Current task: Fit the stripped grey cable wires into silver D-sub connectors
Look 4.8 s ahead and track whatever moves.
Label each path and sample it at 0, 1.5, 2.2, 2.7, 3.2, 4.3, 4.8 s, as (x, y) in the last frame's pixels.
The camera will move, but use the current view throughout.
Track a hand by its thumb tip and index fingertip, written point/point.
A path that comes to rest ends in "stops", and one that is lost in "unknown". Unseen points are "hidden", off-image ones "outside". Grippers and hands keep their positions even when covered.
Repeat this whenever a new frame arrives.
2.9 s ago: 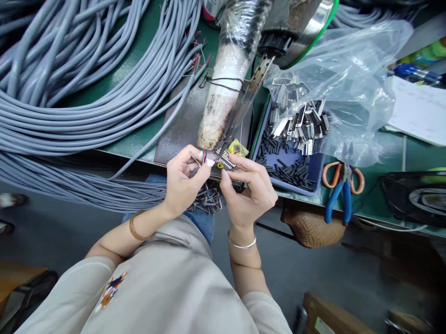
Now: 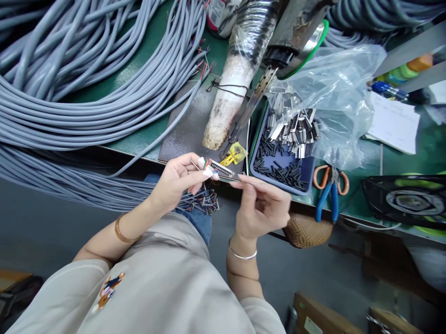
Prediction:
silver D-sub connector: (222, 171) (226, 162) (226, 159) (225, 163) (228, 173) (222, 164) (224, 172)
grey cable with stripped coloured wires: (199, 170) (200, 170) (200, 166) (201, 172) (201, 177) stops
thin solder wire: hidden hidden hidden hidden hidden (248, 152) (252, 144)
left hand: (216, 173)/(203, 172) (218, 169)/(210, 169) (220, 162)/(209, 165) (222, 172)/(213, 168) (218, 183)/(214, 176) (217, 179)/(219, 173) (223, 183)/(211, 181)
right hand: (247, 183)/(254, 182) (227, 173)/(230, 178) (225, 167)/(226, 171) (227, 175)/(230, 180) unknown

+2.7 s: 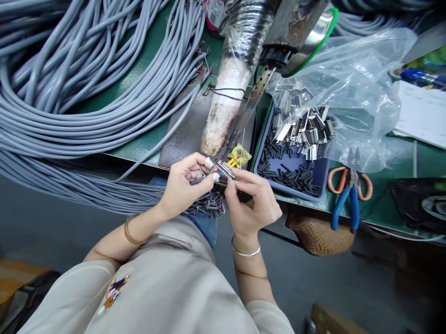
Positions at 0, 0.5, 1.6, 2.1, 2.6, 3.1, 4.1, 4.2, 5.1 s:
silver D-sub connector: (224, 169) (227, 180) (221, 170) (223, 178) (221, 173) (223, 165) stops
thin solder wire: hidden hidden (247, 158) (252, 148) hidden hidden hidden hidden hidden
left hand: (220, 178)/(212, 173) (216, 190)/(212, 183) (216, 185)/(218, 179) (221, 191)/(210, 187) (220, 185)/(207, 183) (221, 170)/(209, 173) (220, 169)/(208, 173) (219, 168)/(207, 174) (220, 172)/(209, 173)

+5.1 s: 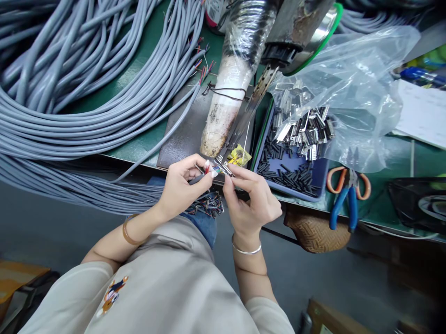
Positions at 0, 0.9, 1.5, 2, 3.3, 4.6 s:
silver D-sub connector: (223, 167) (220, 176) (220, 166) (222, 164) (222, 164) (224, 192)
grey cable with stripped coloured wires: (197, 177) (197, 178) (199, 173) (198, 168) (199, 173) (192, 191)
left hand: (220, 174)/(209, 175) (213, 184)/(201, 179) (221, 176)/(205, 175) (222, 169)/(207, 171) (217, 172)/(208, 175) (204, 197)/(203, 190)
right hand: (225, 176)/(226, 184) (240, 190)/(246, 190) (225, 178)/(225, 183) (223, 172)/(225, 177) (222, 173)/(225, 179) (228, 183)/(234, 192)

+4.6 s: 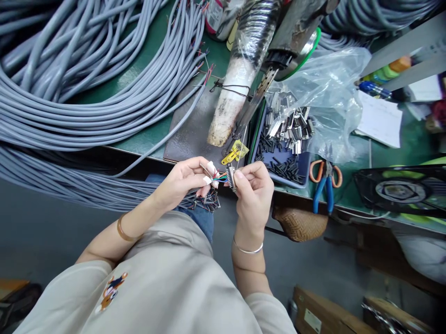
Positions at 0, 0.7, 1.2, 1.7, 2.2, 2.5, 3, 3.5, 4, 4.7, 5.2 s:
silver D-sub connector: (231, 177) (229, 175) (222, 165) (205, 193) (223, 173) (222, 163) (227, 155) (229, 155) (229, 156) (228, 165) (236, 193)
grey cable with stripped coloured wires: (203, 177) (205, 183) (203, 169) (188, 192) (203, 177) (204, 169) (204, 164) (205, 162) (205, 162) (206, 174) (210, 194)
thin solder wire: hidden hidden (275, 161) (256, 144) (246, 149) (252, 135) hidden hidden hidden hidden (279, 142)
left hand: (216, 181)/(212, 176) (223, 188)/(219, 191) (223, 171)/(209, 171) (192, 196)/(180, 189) (217, 181)/(205, 179) (222, 170)/(210, 170) (221, 160)/(214, 165) (221, 160)/(216, 164) (219, 161)/(219, 166) (223, 175)/(218, 176) (219, 201)/(219, 194)
right hand: (234, 170)/(238, 179) (233, 169)/(237, 177) (288, 199)/(280, 195) (263, 185)/(269, 185) (224, 185)/(227, 189) (225, 176)/(225, 179) (230, 168)/(231, 172) (230, 164)/(232, 168) (228, 162)/(230, 163) (242, 172)/(239, 173) (284, 154)/(281, 159)

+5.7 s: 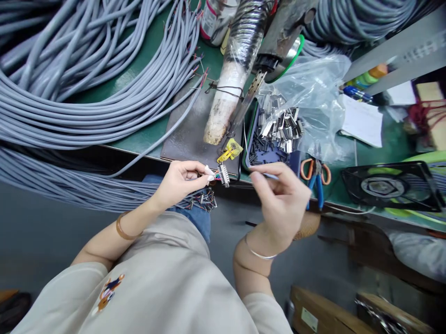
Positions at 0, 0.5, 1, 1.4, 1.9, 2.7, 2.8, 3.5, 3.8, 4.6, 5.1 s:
silver D-sub connector: (224, 174) (225, 179) (225, 173) (224, 169) (220, 167) (219, 159) (219, 158) (223, 152) stops
grey cable with stripped coloured wires: (201, 176) (200, 181) (201, 180) (204, 174) (201, 173) (199, 170) (199, 168) (200, 159) stops
left hand: (216, 182)/(212, 179) (215, 184)/(214, 184) (212, 189)/(212, 174) (216, 172)/(216, 179) (221, 180)/(214, 179) (216, 169)/(209, 167) (215, 167)/(210, 166) (215, 155)/(212, 157) (218, 155)/(212, 158) (217, 157)/(213, 160) (216, 159)/(214, 157)
right hand: (252, 171)/(249, 169) (229, 174)/(224, 179) (212, 177)/(220, 187) (260, 180)/(268, 171) (229, 174)/(232, 179) (225, 173)/(227, 174) (225, 172)/(227, 174) (227, 161)/(231, 165) (227, 160)/(229, 165) (226, 160)/(227, 165) (227, 158)/(226, 161)

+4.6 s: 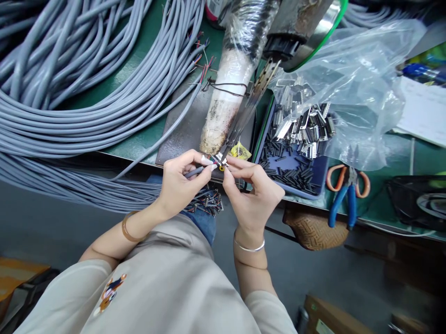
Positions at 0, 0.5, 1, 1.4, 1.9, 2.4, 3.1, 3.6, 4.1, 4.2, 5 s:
silver D-sub connector: (220, 161) (221, 162) (220, 177) (215, 172) (216, 163) (222, 161) (217, 166) (218, 164) (222, 160) (222, 160) (221, 163)
grey cable with stripped coloured wires: (196, 171) (196, 172) (196, 181) (194, 182) (194, 173) (195, 170) (195, 172) (194, 173) (195, 170) (194, 170) (195, 175)
left hand: (215, 167)/(210, 170) (213, 169)/(212, 167) (213, 176)/(210, 181) (210, 178)/(207, 180) (210, 169)/(208, 169) (212, 164)/(211, 164) (221, 175)/(206, 172) (217, 172)/(208, 169) (213, 166)/(210, 168) (214, 166)/(211, 168) (213, 172)/(213, 172)
right hand: (225, 171)/(225, 178) (226, 169)/(225, 174) (226, 176)/(227, 181) (256, 192)/(262, 188) (223, 174)/(224, 175) (225, 169)/(226, 171) (261, 191)/(275, 184) (224, 177)/(225, 182) (224, 171)/(225, 173) (223, 171)/(224, 173) (222, 174)/(224, 179)

